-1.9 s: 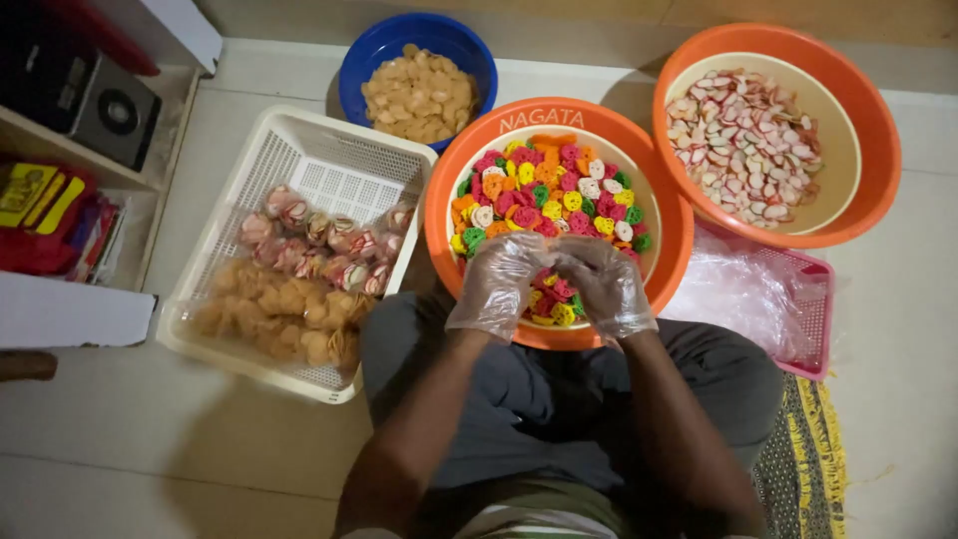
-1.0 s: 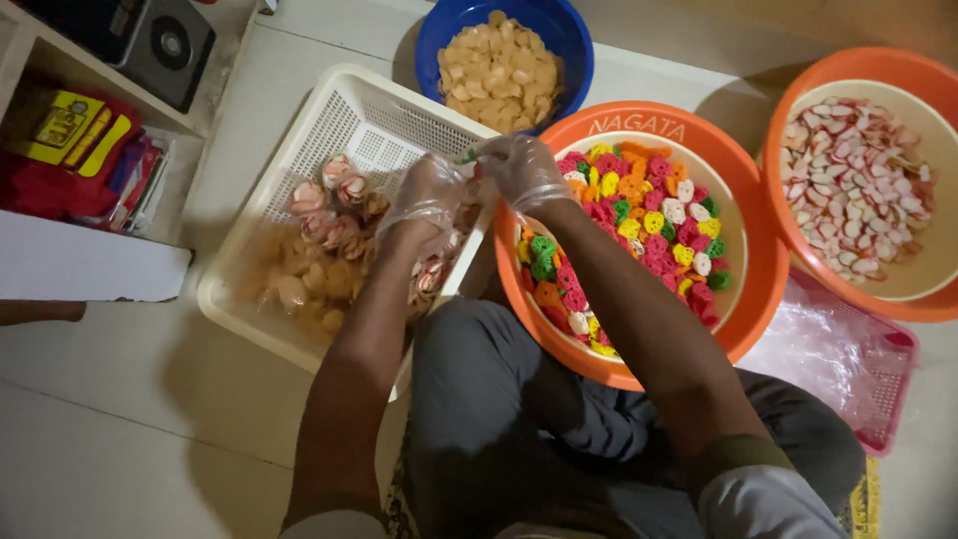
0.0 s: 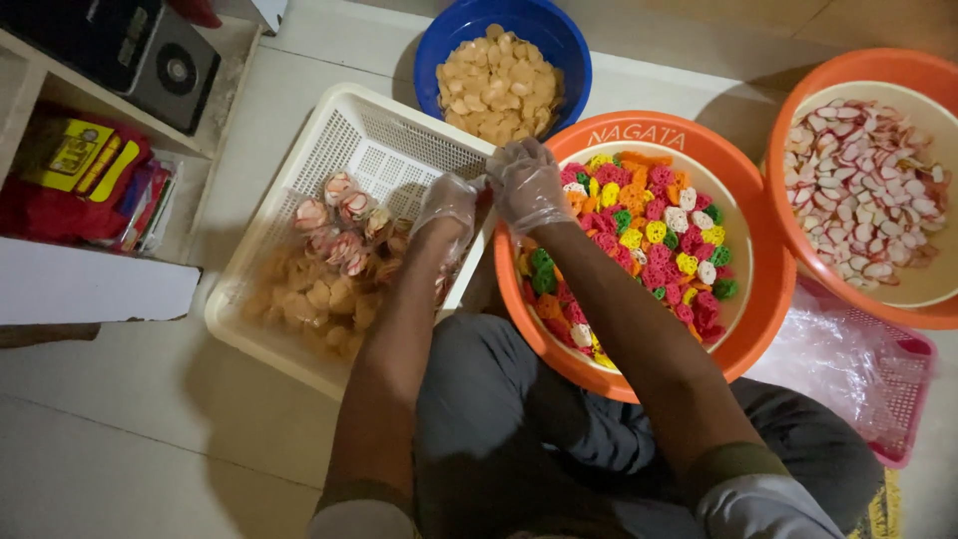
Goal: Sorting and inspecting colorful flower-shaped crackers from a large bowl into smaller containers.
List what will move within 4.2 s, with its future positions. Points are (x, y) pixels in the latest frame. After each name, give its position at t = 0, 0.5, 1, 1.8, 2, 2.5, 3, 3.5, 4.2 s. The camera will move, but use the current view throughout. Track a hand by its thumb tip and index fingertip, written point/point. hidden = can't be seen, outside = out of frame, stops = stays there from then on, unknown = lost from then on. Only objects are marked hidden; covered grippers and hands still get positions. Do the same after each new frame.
small clear plastic bag: hidden hidden hidden hidden hidden (947, 384) (887, 344) (672, 312) (691, 331)
left hand: (502, 190)/(487, 204) (483, 183)/(475, 200) (537, 201)/(555, 188) (739, 360)/(733, 362) (735, 365)/(723, 350) (740, 359)/(736, 352) (697, 352)/(701, 311) (655, 297)/(656, 289) (661, 292)/(657, 290)
right hand: (485, 187)/(512, 173) (537, 188)/(539, 175) (644, 247)/(643, 227) outside outside outside (903, 369)/(916, 366) (698, 348)/(700, 316) (742, 310)/(732, 293)

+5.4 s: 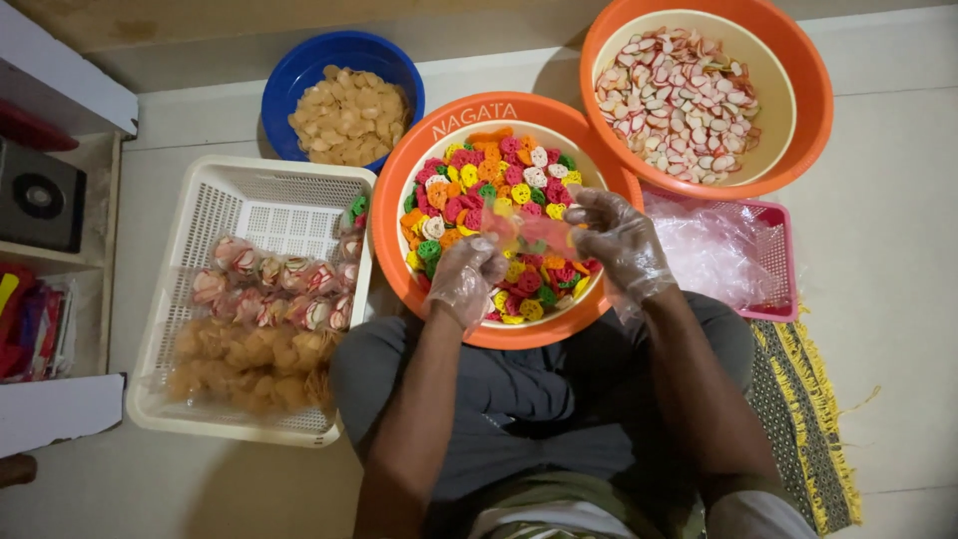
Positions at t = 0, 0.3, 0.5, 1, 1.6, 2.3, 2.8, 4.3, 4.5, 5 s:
small clear plastic bag: (527, 231) (526, 243) (526, 247) (521, 252) (449, 212) (455, 214) (461, 220) (515, 236) stops
yellow flower cracker: hidden hidden hidden hidden hidden hidden (512, 263) (573, 204) (557, 211) (549, 220)
left hand: (488, 245)/(489, 238) (472, 228)/(497, 223) (496, 233)/(508, 252) (488, 229)/(497, 233) (432, 193)/(450, 188) (425, 221)/(432, 218) (435, 218)/(440, 204) (495, 225)/(502, 224) (487, 232)/(500, 231) (470, 233)/(497, 237)
right hand: (569, 233)/(576, 195) (566, 243)/(565, 206) (554, 247)/(552, 227) (539, 232)/(539, 229) (499, 272)/(518, 243) (501, 290)/(512, 259) (494, 283)/(518, 259) (557, 213)/(571, 179) (542, 224)/(550, 184) (535, 240)/(541, 206)

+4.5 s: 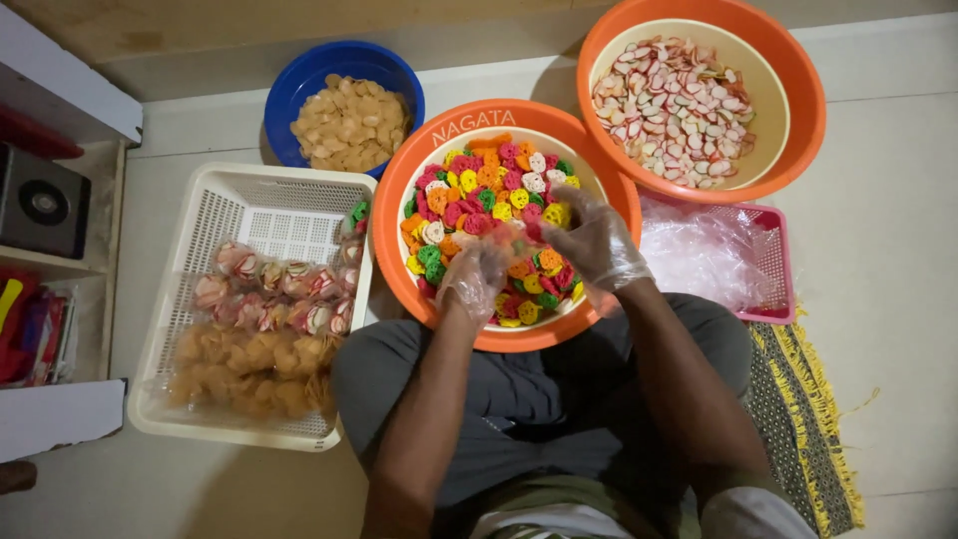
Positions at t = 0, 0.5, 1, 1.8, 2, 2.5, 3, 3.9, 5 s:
small clear plastic bag: (513, 240) (513, 246) (524, 241) (528, 244) (531, 246) (524, 246) (521, 252) (412, 213) (421, 221)
yellow flower cracker: (555, 214) (548, 223) (563, 199) (559, 195) (551, 202) (555, 223) (513, 256) (400, 225) (411, 233)
left hand: (487, 236)/(500, 235) (470, 238)/(496, 241) (488, 236)/(499, 240) (511, 235)/(518, 239) (516, 247)/(519, 249) (508, 241)/(514, 243) (495, 237)/(510, 241) (397, 194)/(410, 181) (387, 219)/(404, 216)
right hand: (541, 227)/(549, 188) (535, 243)/(540, 210) (553, 211)/(561, 187) (551, 193)/(550, 184) (541, 196)/(540, 186) (538, 222)/(541, 217) (544, 232)/(547, 206) (486, 287)/(497, 258) (482, 263)/(480, 265)

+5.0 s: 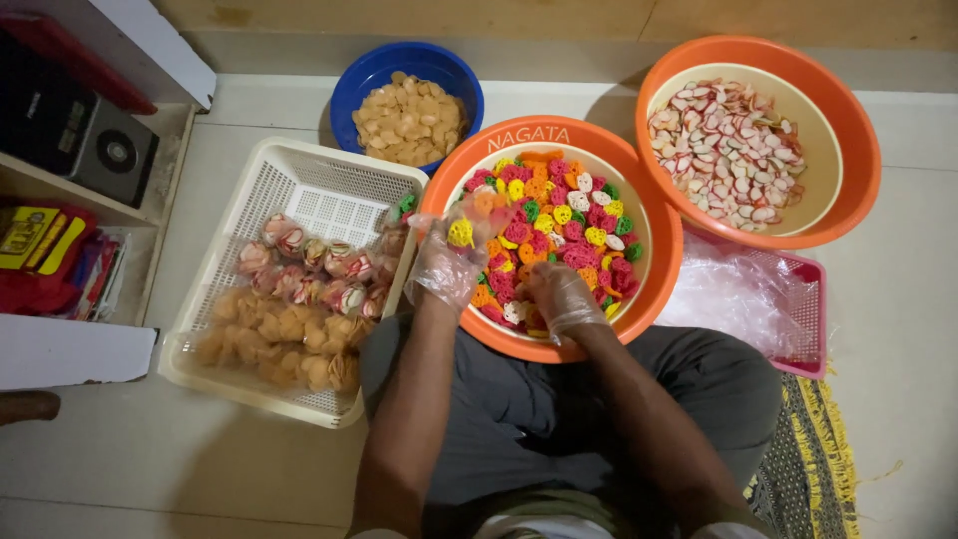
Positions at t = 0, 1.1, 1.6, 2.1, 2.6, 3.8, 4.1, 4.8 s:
small clear plastic bag: (473, 222) (553, 266) (553, 267) (551, 272) (565, 281) (549, 277) (546, 275) (526, 232)
yellow flower cracker: (461, 232) (535, 272) (532, 273) (535, 276) (548, 278) (536, 280) (531, 284) (501, 242)
orange flower cracker: hidden (595, 252) (556, 265) (552, 270) (564, 281) (553, 282) (547, 281) (520, 262)
left hand: (441, 215)/(458, 215) (509, 245)/(539, 266) (513, 244)/(539, 263) (537, 259)/(532, 271) (540, 248)/(557, 269) (531, 254)/(535, 254) (523, 250)/(543, 260) (482, 214)/(517, 217)
right hand: (525, 271)/(521, 273) (581, 259)/(583, 232) (608, 239)/(609, 217) (578, 252)/(587, 216) (580, 258)/(578, 248) (571, 271)/(578, 227) (582, 235)/(589, 217) (526, 330)/(542, 293)

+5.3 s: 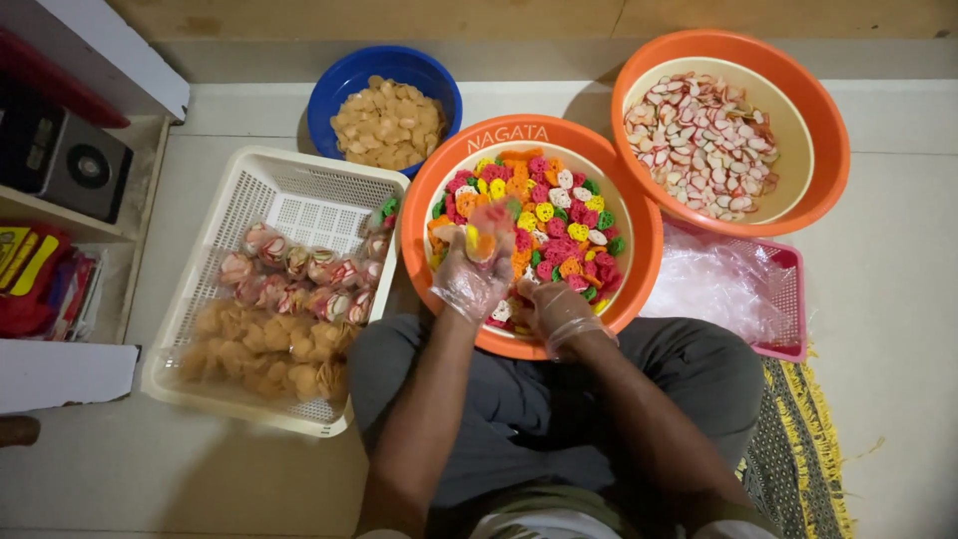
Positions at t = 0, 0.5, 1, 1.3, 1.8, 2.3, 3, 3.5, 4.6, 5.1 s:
small clear plastic bag: (486, 234) (496, 247) (493, 250) (495, 250) (495, 252) (527, 262) (533, 267) (528, 271) (493, 241) (452, 236)
yellow flower cracker: (470, 238) (476, 252) (474, 254) (475, 254) (475, 255) (504, 268) hidden hidden (475, 247) (433, 247)
orange flower cracker: (482, 247) (490, 258) (487, 263) (490, 262) (490, 262) (520, 276) (523, 282) (526, 284) hidden hidden
yellow flower cracker: hidden hidden hidden hidden (534, 265) (574, 235) (581, 230) (530, 264) hidden hidden
green flower cracker: hidden hidden hidden hidden hidden hidden (567, 250) (524, 268) (493, 247) (449, 244)
left hand: (462, 216)/(484, 211) (463, 224)/(492, 229) (457, 234)/(481, 249) (460, 238)/(484, 248) (461, 238)/(485, 248) (490, 250)/(517, 256) (502, 249)/(529, 259) (509, 248)/(537, 259) (473, 223)/(492, 229) (422, 226)/(446, 222)
right hand: (518, 315)/(519, 296) (519, 305)/(522, 294) (532, 304)/(523, 284) (531, 314)/(519, 285) (532, 271)/(532, 262) (580, 247)/(574, 231) (570, 235)/(573, 220) (536, 251)/(538, 224) (544, 272)/(544, 256) (486, 318)/(495, 290)

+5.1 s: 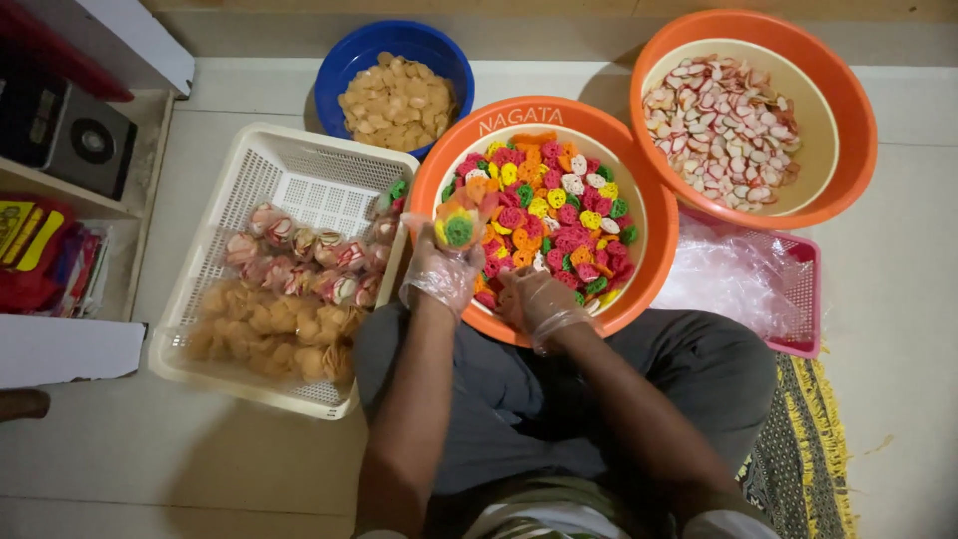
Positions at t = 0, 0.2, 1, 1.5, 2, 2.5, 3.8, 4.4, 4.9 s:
small clear plastic bag: (461, 223) (462, 225) (467, 226) (488, 229) (556, 255) (560, 273) (571, 271) (521, 240) (464, 220)
yellow flower cracker: (442, 234) (443, 235) (449, 235) (468, 238) hidden hidden hidden hidden hidden
green flower cracker: (458, 231) (461, 233) (465, 234) (485, 237) (552, 262) (556, 275) (562, 281) (514, 253) (461, 237)
white flower cracker: hidden hidden hidden (539, 265) (635, 227) (584, 251) (565, 267) (529, 239) (470, 217)
left hand: (431, 212)/(455, 208) (427, 218)/(451, 211) (423, 226)/(464, 214) (449, 223)/(472, 222) (525, 232)/(546, 238) (544, 255)/(561, 265) (553, 245)/(568, 261) (494, 223)/(525, 221) (438, 215)/(460, 210)
right hand: (494, 308)/(504, 279) (497, 300)/(504, 283) (518, 294)/(527, 292) (530, 268)/(529, 259) (628, 228)/(630, 214) (582, 248)/(577, 240) (597, 255)/(589, 244) (567, 280)/(570, 264) (538, 312)/(536, 306)

